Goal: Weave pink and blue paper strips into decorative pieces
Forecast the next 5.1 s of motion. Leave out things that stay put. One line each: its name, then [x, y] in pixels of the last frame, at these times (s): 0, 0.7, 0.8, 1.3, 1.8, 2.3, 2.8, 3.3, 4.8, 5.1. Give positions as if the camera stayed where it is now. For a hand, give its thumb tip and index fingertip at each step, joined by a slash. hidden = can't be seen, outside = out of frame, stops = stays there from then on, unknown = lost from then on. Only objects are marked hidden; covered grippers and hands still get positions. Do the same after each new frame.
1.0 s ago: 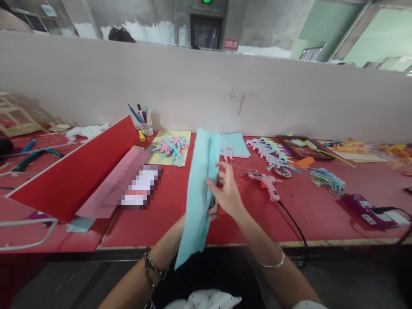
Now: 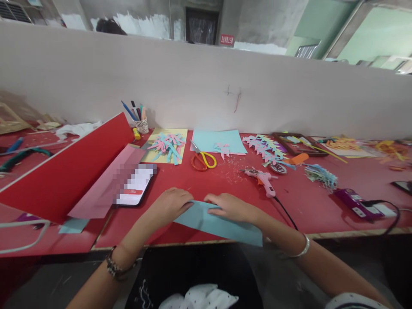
wide light blue paper sheet: [218, 225] [216, 225] [220, 228] [230, 230] [199, 232] [211, 221] [221, 231] [223, 233] stops
left hand: [192, 203]/[189, 208] [186, 210]/[182, 220] [195, 212]/[191, 221] [191, 210]/[187, 222] [161, 217]/[155, 227] [183, 195]/[184, 190] [185, 196]/[185, 194] [187, 193]/[187, 185] [190, 192]/[187, 180] [187, 192]/[187, 184]
right hand: [207, 212]/[205, 208] [234, 209]/[238, 217] [221, 209]/[217, 215] [215, 210]/[213, 214] [260, 204]/[263, 208] [209, 212]/[207, 213] [195, 188]/[199, 189] [190, 175]/[194, 182] [191, 177]/[197, 185] [193, 191]/[194, 192]

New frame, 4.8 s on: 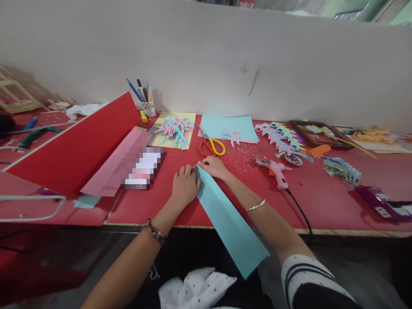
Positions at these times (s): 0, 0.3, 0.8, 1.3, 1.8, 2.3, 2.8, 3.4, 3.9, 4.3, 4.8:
wide light blue paper sheet: [229, 220] [228, 222] [232, 228] [216, 217] [211, 211] [197, 217] [185, 208] [203, 208] [228, 204] [212, 205] [210, 204]
left hand: [197, 178]/[195, 166] [194, 178]/[194, 171] [197, 184]/[201, 180] [194, 196]/[188, 202] [180, 205]/[179, 209] [198, 200]/[188, 215] [181, 197]/[168, 212] [190, 193]/[187, 204] [158, 184]/[162, 186] [177, 188]/[176, 194] [187, 186]/[187, 188]
right hand: [199, 163]/[204, 172] [200, 177]/[201, 178] [209, 199]/[202, 197] [207, 208]/[208, 210] [221, 201]/[225, 207] [206, 203]/[207, 207] [249, 183]/[247, 189] [208, 198]/[215, 207] [243, 195]/[249, 207] [236, 196]/[239, 204] [214, 211]/[207, 194]

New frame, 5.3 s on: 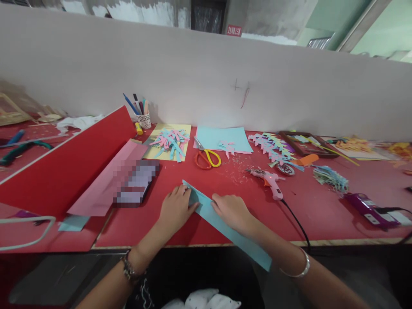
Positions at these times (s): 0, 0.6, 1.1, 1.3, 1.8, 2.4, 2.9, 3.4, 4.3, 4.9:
wide light blue paper sheet: [224, 226] [213, 241] [216, 238] [216, 238] [214, 240] [213, 240] [216, 242] [214, 240] [214, 235] [215, 236]
left hand: [193, 200]/[190, 192] [196, 197]/[198, 185] [195, 188]/[197, 177] [195, 188]/[197, 178] [196, 187]/[197, 178] [198, 191]/[200, 180] [202, 197]/[201, 184] [202, 196]/[203, 183] [202, 204]/[203, 190] [204, 209]/[208, 201]
right hand: [213, 202]/[215, 205] [200, 173]/[199, 171] [201, 172]/[199, 174] [203, 172]/[200, 173] [203, 175]/[199, 174] [203, 179]/[202, 174] [205, 184]/[206, 174] [212, 188]/[210, 175] [210, 190]/[207, 180] [209, 195]/[211, 186]

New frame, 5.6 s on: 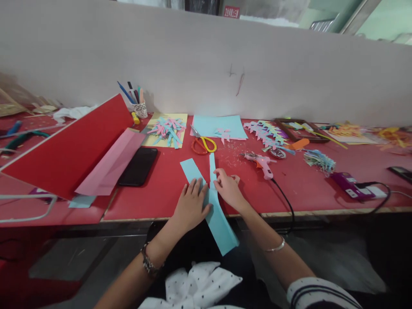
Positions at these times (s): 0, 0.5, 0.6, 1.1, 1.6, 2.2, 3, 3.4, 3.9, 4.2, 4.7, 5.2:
wide light blue paper sheet: [211, 211] [209, 201] [208, 200] [203, 195] [202, 193] [205, 188] [196, 165] [194, 163] [194, 162] [189, 161] [189, 172] [184, 195]
narrow light blue paper strip: hidden hidden hidden hidden hidden [215, 157] [202, 159] [204, 158] [210, 160] [211, 162] [212, 160] [216, 163]
left hand: [209, 202]/[207, 184] [209, 197]/[207, 181] [207, 197]/[205, 181] [206, 203]/[208, 190] [209, 212]/[211, 192] [195, 193]/[210, 184] [200, 180]/[205, 174] [202, 184]/[206, 175] [203, 188]/[206, 176] [199, 189]/[202, 177] [195, 224]/[198, 196] [171, 218]/[183, 221]
right hand: [216, 182]/[213, 175] [215, 184]/[212, 178] [217, 183]/[213, 180] [207, 184]/[208, 173] [220, 189]/[215, 178] [219, 181]/[212, 166] [209, 172]/[209, 158] [211, 173]/[209, 164] [213, 174]/[211, 164] [214, 175]/[212, 164] [216, 175]/[213, 164] [218, 176]/[214, 163]

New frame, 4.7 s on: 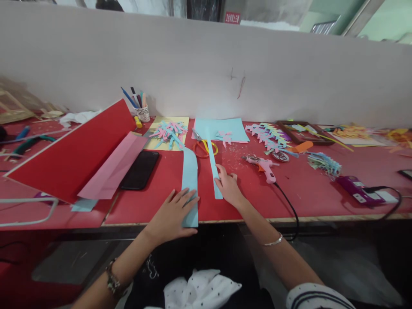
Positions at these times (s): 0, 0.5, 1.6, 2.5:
wide light blue paper sheet: [190, 176] [184, 199] [124, 172] [100, 152]
narrow light blue paper strip: [213, 163] [217, 166] [212, 165] [203, 168]
left hand: [195, 229]/[199, 200] [171, 223]/[183, 226] [92, 177]/[90, 186] [70, 175]/[87, 173]
right hand: [217, 179]/[214, 168] [219, 179]/[215, 167] [219, 181]/[215, 168] [120, 190]/[112, 185]

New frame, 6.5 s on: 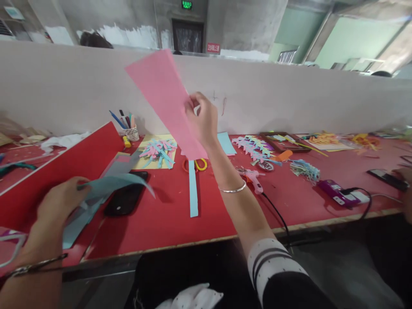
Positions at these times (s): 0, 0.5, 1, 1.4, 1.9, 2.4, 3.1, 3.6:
wide light blue paper sheet: [113, 183] [106, 182] [101, 188] [95, 194] stops
narrow light blue paper strip: [193, 187] [193, 187] [193, 187] [192, 181] [188, 160] [184, 161] stops
pink paper sheet: [169, 101] [191, 133] [245, 177] [222, 221] [221, 226] [211, 231] [209, 229] [216, 227]
left hand: [89, 184]/[89, 182] [81, 190]/[86, 195] unknown
right hand: [187, 103]/[184, 107] [202, 104]/[200, 112] [240, 143]/[238, 146] [221, 184]/[225, 187] [216, 188]/[216, 183] [205, 200]/[204, 190] [208, 217]/[202, 200] [216, 215]/[213, 209]

